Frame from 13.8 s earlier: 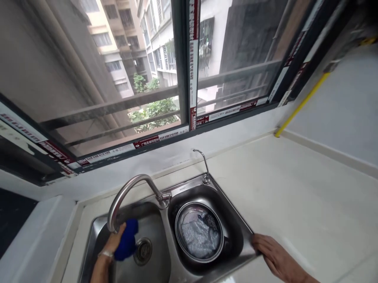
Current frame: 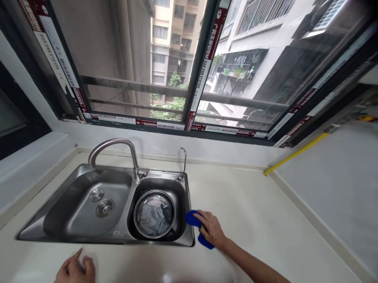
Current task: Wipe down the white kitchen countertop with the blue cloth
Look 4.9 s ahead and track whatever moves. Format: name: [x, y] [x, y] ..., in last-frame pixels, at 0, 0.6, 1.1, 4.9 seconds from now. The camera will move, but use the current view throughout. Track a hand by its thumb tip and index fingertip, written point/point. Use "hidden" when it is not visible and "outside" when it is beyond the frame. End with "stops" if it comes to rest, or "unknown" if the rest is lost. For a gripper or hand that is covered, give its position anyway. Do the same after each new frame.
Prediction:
blue cloth: [200, 228] [203, 231] [196, 187] [194, 199]
left hand: [87, 257]/[78, 252] [87, 257]/[79, 252] [86, 255]/[78, 253] [76, 255]/[78, 257]
right hand: [202, 227]/[193, 215] [198, 224]/[194, 216] [194, 180]/[196, 176] [188, 193]/[185, 188]

